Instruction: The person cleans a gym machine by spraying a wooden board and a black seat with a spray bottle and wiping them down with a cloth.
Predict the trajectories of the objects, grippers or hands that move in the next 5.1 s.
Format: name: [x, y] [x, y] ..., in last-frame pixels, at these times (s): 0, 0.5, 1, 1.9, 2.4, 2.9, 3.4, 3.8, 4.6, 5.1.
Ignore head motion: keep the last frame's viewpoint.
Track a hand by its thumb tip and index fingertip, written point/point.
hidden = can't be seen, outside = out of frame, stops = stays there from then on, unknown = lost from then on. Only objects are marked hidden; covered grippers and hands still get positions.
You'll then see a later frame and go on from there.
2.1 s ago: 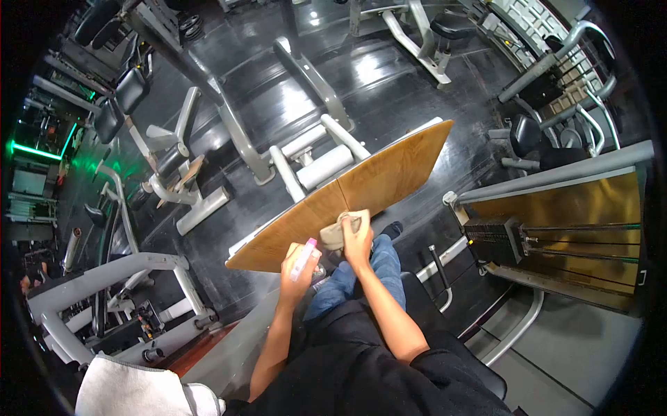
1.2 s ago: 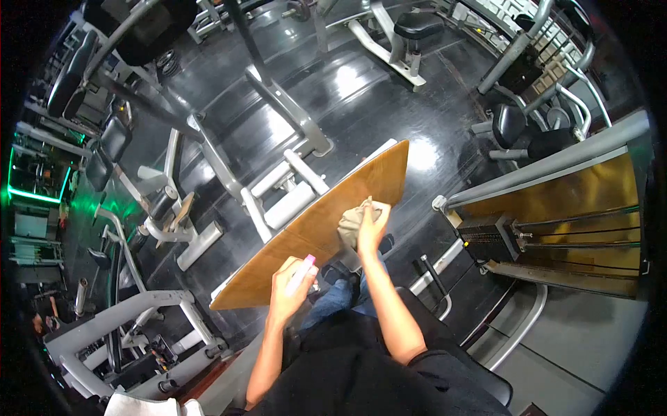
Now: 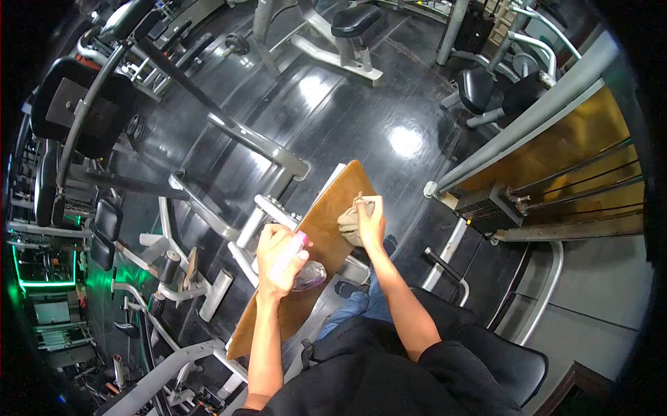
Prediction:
clear spray bottle with pink nozzle: [300, 264] [302, 266] [307, 254] [308, 261] [300, 280] [301, 277] [309, 266] [310, 264] [309, 271] [317, 327]
beige cleaning cloth: [352, 223] [354, 228] [359, 228] [361, 213] [390, 260] [408, 235] [364, 208] [373, 209] [347, 229] [339, 232]
left hand: [309, 253]/[307, 243] [312, 264]/[308, 246] [322, 251]/[307, 240] [319, 247]/[309, 234] [315, 248]/[310, 241] [314, 247]/[309, 239] [322, 249]/[311, 242] [320, 249]/[311, 246] [321, 256]/[316, 240] [319, 323]/[324, 318]
right hand: [359, 197]/[364, 198] [361, 203]/[366, 202] [367, 203]/[370, 203] [362, 183]/[360, 182] [401, 242]/[386, 231] [410, 220]/[407, 204] [363, 197]/[375, 181] [376, 192]/[382, 185] [345, 217]/[356, 205] [337, 219]/[349, 206]

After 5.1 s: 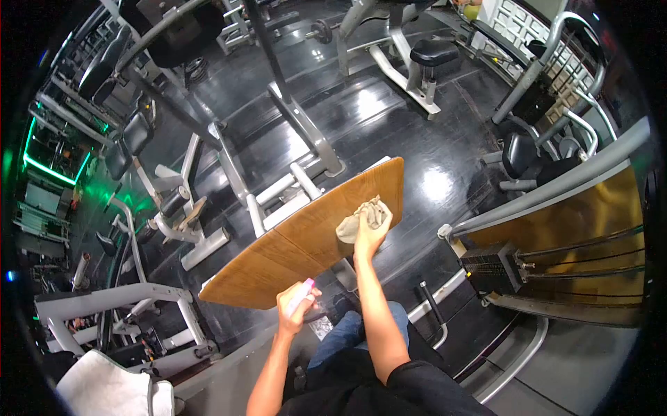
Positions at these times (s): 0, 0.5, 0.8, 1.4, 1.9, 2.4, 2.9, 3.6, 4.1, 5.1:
clear spray bottle with pink nozzle: [305, 298] [295, 316] [298, 319] [304, 305] [279, 331] [265, 341] [263, 347] [252, 347] stops
beige cleaning cloth: [360, 220] [362, 227] [341, 250] [356, 265] [311, 267] [313, 260] [324, 256] [281, 275] [263, 291] [243, 302]
left hand: [310, 295]/[316, 292] [295, 306]/[301, 302] [297, 310]/[303, 307] [302, 289]/[307, 291] [274, 319]/[280, 315] [259, 330]/[265, 328] [257, 336]/[264, 332] [243, 337]/[251, 333] stops
right hand: [363, 208]/[378, 201] [367, 212]/[381, 209] [343, 237]/[354, 230] [359, 251]/[369, 239] [310, 256]/[329, 246] [314, 248]/[329, 239] [324, 243]/[339, 239] [282, 262]/[294, 255] [259, 285]/[267, 276] [242, 306]/[237, 296]

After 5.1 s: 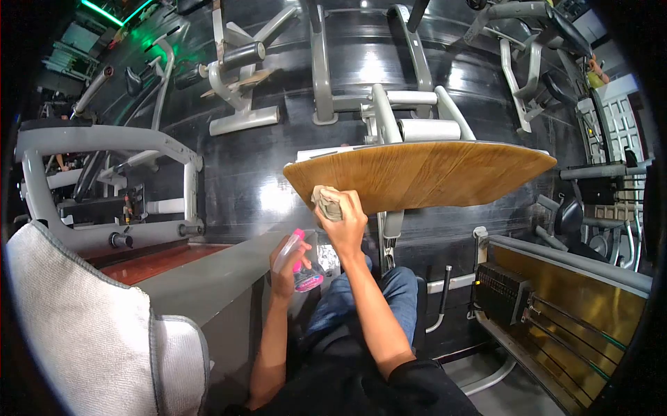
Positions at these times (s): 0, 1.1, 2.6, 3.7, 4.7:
clear spray bottle with pink nozzle: [301, 263] [298, 262] [325, 264] [368, 245] [396, 232]
beige cleaning cloth: [328, 202] [350, 216] [381, 215] [431, 213] [410, 211]
left hand: [299, 245]/[307, 246] [297, 244]/[304, 245] [329, 249]/[332, 251] [378, 233]/[377, 234] [410, 225]/[405, 227]
right hand: [320, 205]/[327, 190] [344, 213]/[350, 203] [381, 204]/[392, 201] [442, 200]/[450, 200] [425, 202]/[432, 201]

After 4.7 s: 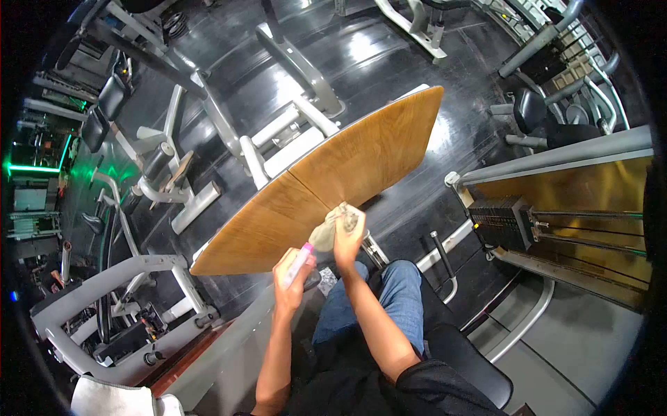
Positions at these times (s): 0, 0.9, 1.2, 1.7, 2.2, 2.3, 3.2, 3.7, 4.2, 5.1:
clear spray bottle with pink nozzle: [302, 269] [348, 203] [352, 191] [361, 185] [362, 186] [361, 186] [363, 183] [357, 188] [356, 188] [345, 217]
beige cleaning cloth: [331, 228] [386, 188] [372, 196] [406, 173] [413, 171] [418, 164] [410, 180] [393, 193] [369, 211] [379, 200]
left hand: [310, 258]/[312, 259] [362, 194]/[356, 181] [367, 178]/[352, 170] [369, 174]/[354, 165] [368, 174]/[353, 169] [368, 177]/[350, 169] [367, 175]/[350, 170] [360, 179]/[346, 174] [359, 178]/[343, 178] [362, 207]/[357, 193]
right hand: [341, 212]/[349, 206] [392, 172]/[399, 169] [380, 181]/[389, 178] [412, 162]/[418, 161] [420, 159]/[425, 159] [424, 153]/[429, 153] [418, 166]/[421, 166] [403, 177]/[408, 175] [379, 196]/[384, 194] [387, 185]/[393, 184]

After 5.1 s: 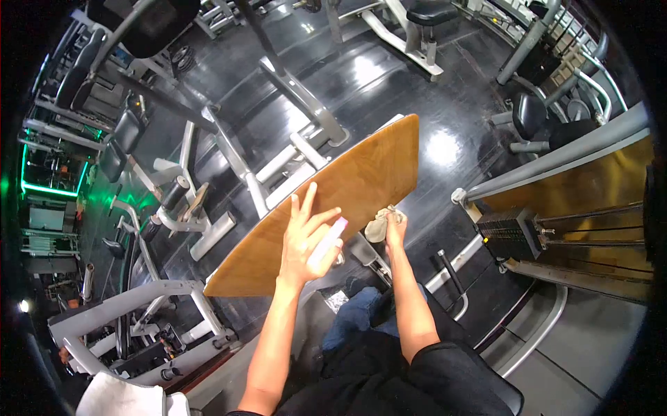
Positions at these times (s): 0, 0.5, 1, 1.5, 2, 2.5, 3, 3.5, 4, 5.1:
clear spray bottle with pink nozzle: [329, 245] [299, 302] [288, 315] [285, 334] [284, 345] [278, 347] [275, 348] [274, 340] [255, 319] [285, 246]
beige cleaning cloth: [379, 225] [344, 253] [316, 274] [311, 275] [317, 273] [304, 287] [282, 301] [327, 275] [373, 264] [367, 172]
left hand: [342, 236]/[340, 224] [305, 296]/[306, 286] [284, 308]/[288, 298] [279, 327]/[285, 320] [276, 339]/[280, 329] [270, 342]/[274, 332] [267, 344]/[272, 335] [265, 335]/[272, 325] [253, 311]/[263, 299] [300, 232]/[295, 223]
right hand: [386, 210]/[392, 208] [353, 234]/[359, 231] [320, 258]/[333, 256] [316, 261]/[326, 259] [321, 260]/[329, 256] [306, 270]/[304, 274] [287, 285]/[282, 289] [324, 250]/[314, 257] [370, 260]/[372, 229] [363, 165]/[383, 138]

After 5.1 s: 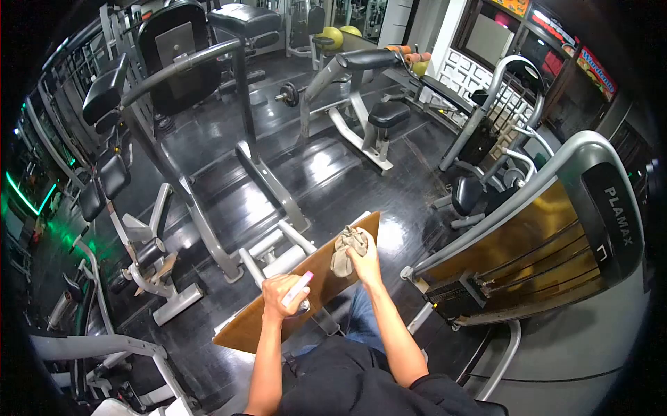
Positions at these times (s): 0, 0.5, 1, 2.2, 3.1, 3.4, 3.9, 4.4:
clear spray bottle with pink nozzle: [297, 296] [345, 266] [477, 237] [509, 285] [514, 375] [522, 398] outside outside
beige cleaning cloth: [347, 250] [386, 245] [494, 277] [478, 347] outside outside outside outside
left hand: [309, 286]/[304, 281] [353, 252]/[350, 251] [488, 235]/[480, 236] [516, 295]/[513, 302] [513, 388]/[510, 392] outside outside outside
right hand: [346, 245]/[358, 227] [386, 237]/[383, 222] [505, 270]/[500, 265] [486, 354]/[486, 355] outside outside outside outside

